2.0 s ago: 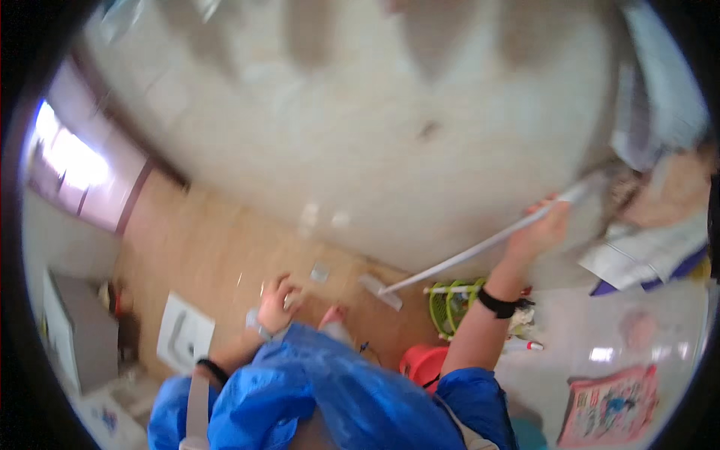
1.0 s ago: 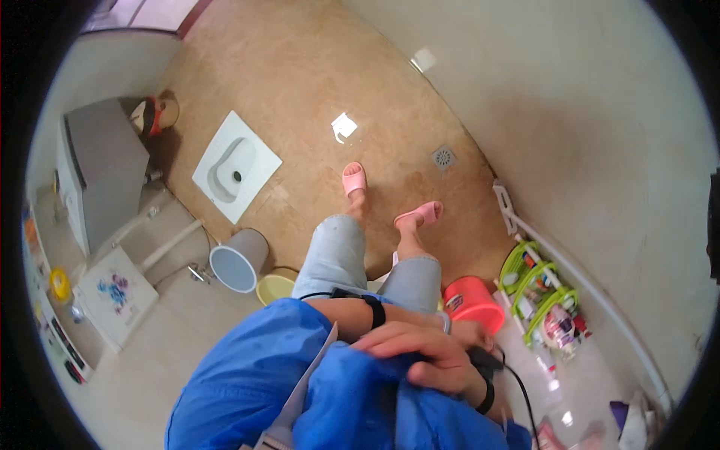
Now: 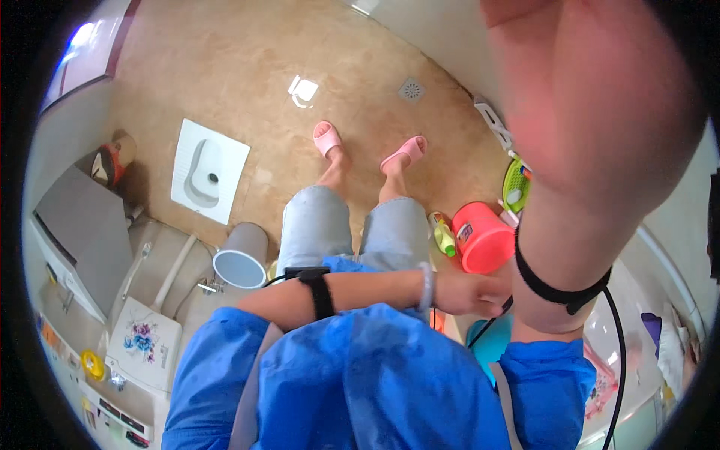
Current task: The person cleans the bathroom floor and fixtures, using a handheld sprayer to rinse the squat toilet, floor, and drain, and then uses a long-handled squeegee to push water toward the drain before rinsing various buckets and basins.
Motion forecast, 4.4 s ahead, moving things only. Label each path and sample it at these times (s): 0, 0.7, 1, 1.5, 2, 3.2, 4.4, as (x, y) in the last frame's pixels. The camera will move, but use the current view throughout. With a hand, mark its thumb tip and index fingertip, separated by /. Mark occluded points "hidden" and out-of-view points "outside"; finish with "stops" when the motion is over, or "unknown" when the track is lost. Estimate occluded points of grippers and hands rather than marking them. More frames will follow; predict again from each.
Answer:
left hand: (490, 308)/(510, 292) (468, 260)/(476, 262) (540, 248)/(519, 270) (507, 284)/(507, 285) (431, 234)/(439, 228) (357, 151)/(359, 151) (356, 150)/(360, 150)
right hand: outside (265, 418)/(266, 402) outside/(256, 440) (605, 357)/(597, 327) (465, 82)/(463, 81) (406, 99)/(415, 94) (411, 104)/(418, 106)

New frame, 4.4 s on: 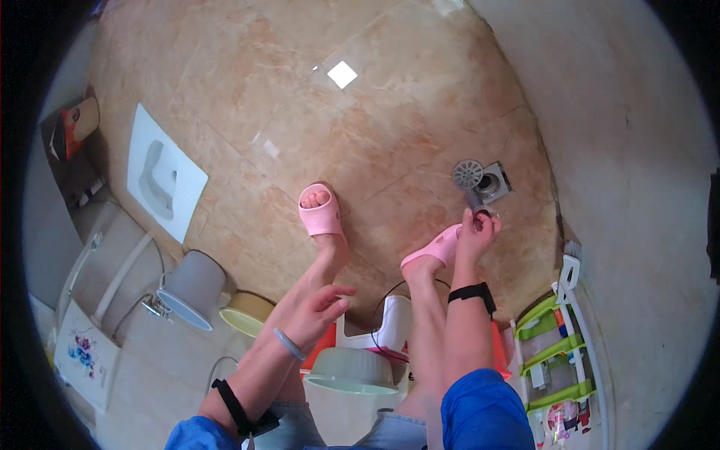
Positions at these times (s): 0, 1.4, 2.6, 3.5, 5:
cylindrical metal drain insert: (477, 206) hidden (93, 227) (189, 163) (170, 167)

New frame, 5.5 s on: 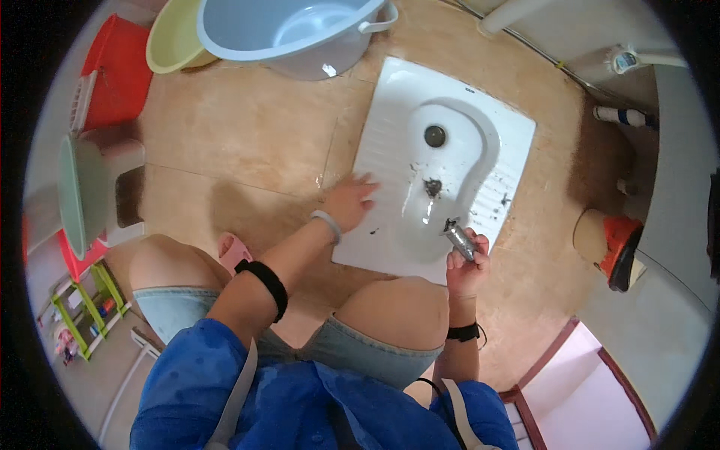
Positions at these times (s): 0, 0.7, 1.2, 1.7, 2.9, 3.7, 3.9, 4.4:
cylindrical metal drain insert: (460, 240) (481, 268) (511, 278) (453, 228) (383, 158) (358, 150) stops
light blue plastic bucket: (295, 28) (295, 28) (295, 28) (295, 28) outside (180, 220) (150, 231) (145, 230)
left hand: (372, 203)/(377, 180) (458, 265)/(463, 265) (424, 242)/(438, 221) (399, 248)/(412, 231) (285, 43)/outside (144, 273)/(140, 246) (103, 286)/(91, 235) unknown
right hand: (477, 248)/(477, 235) (510, 265)/(503, 249) (525, 263)/(514, 255) (463, 230)/(465, 222) (396, 163)/(388, 148) (383, 254)/(401, 235) unknown

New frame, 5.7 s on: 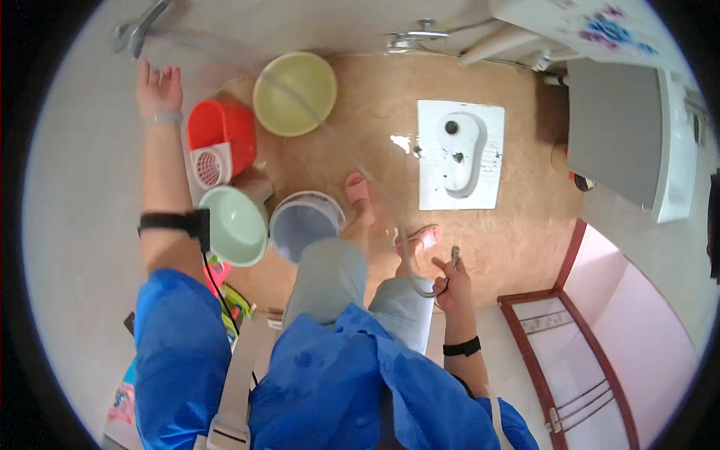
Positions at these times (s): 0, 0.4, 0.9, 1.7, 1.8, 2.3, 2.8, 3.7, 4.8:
cylindrical metal drain insert: (417, 150) (417, 150) (417, 150) (417, 150) (417, 150) (417, 150) (417, 150) (417, 150) (437, 160)
handheld sprayer with metal hose: (454, 261) (484, 268) (515, 206) (506, 164) (504, 176) (484, 231) (444, 243) (429, 222) (429, 192)
chrome faucet lever: (136, 42) (157, 35) (157, 35) (157, 35) (157, 35) (157, 35) (157, 35) hidden hidden
left hand: (157, 52)/(165, 53) (472, 209)/(459, 186) (447, 258)/(445, 243) (437, 258)/(439, 247) (435, 259)/(436, 249) (435, 263)/(436, 253) (430, 265)/(431, 256) (423, 176)/(421, 162) (435, 160)/(435, 162)
right hand: (451, 261)/(457, 252) (495, 262)/(495, 260) (533, 206)/(529, 199) (523, 175)/(523, 164) (517, 182)/(518, 173) (497, 232)/(499, 222) (464, 242)/(458, 235) (441, 224)/(443, 214) (452, 201)/(450, 188)

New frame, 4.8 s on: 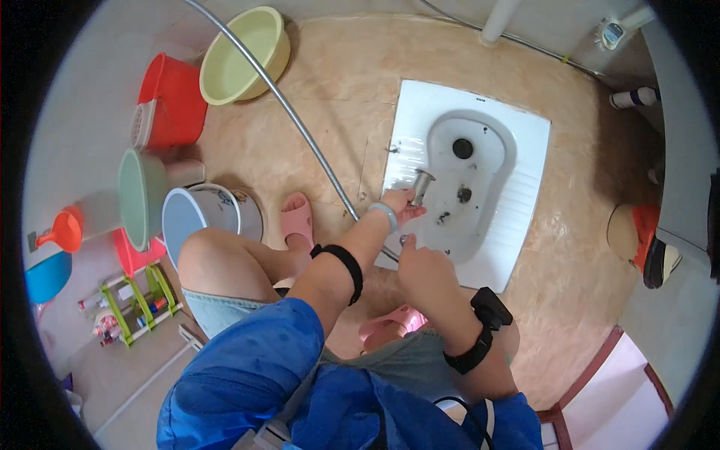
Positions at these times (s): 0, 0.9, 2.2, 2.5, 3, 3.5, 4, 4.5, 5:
cylindrical metal drain insert: (421, 186) (419, 196) (375, 183) (366, 159) (363, 172) (381, 117) (444, 177) (417, 146) (433, 217)
handheld sprayer with metal hose: (405, 242) (427, 227) (387, 231) (367, 214) (378, 207) (401, 213) (450, 208) (512, 209) (484, 267)
left hand: (416, 185)/(419, 191) (417, 193)/(419, 201) (382, 183)/(382, 183) (354, 147)/(378, 153) (376, 171)/(375, 166) (399, 121)/(378, 108) (450, 190)/(447, 175) (429, 150)/(416, 140) (444, 227)/(429, 219)
right hand: (410, 261)/(416, 232) (424, 255)/(442, 221) (386, 259)/(389, 242) (376, 240)/(379, 208) (386, 231)/(393, 198) (403, 238)/(413, 209) (446, 225)/(460, 198) (508, 223)/(522, 208) (494, 265)/(491, 268)

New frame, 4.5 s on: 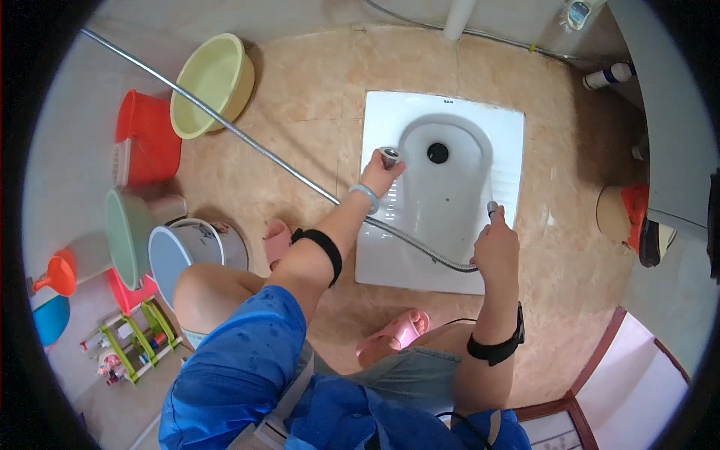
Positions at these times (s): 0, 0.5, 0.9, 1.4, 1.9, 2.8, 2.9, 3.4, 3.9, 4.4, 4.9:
cylindrical metal drain insert: (389, 157) (413, 227) (414, 200) (411, 196) (393, 215) (138, 381) (130, 331) (83, 238) (62, 126) (93, 47) hidden
handheld sprayer with metal hose: (493, 211) (471, 273) (426, 237) (427, 234) (382, 251) (268, 313) (131, 369) (87, 256) (53, 174) (81, 75) hidden
left hand: (402, 161)/(388, 151) (426, 236)/(412, 229) (419, 209)/(418, 188) (416, 204)/(417, 184) (391, 208)/(394, 227) (127, 425)/(166, 406) (117, 367)/(148, 335) (77, 271)/(93, 271) unknown
right hand: (490, 227)/(503, 209) (481, 270)/(479, 273) (437, 256)/(437, 233) (431, 262)/(437, 232) (389, 264)/(392, 249) (384, 223)/(366, 228) (425, 238)/(406, 236) (694, 265)/(657, 248) unknown

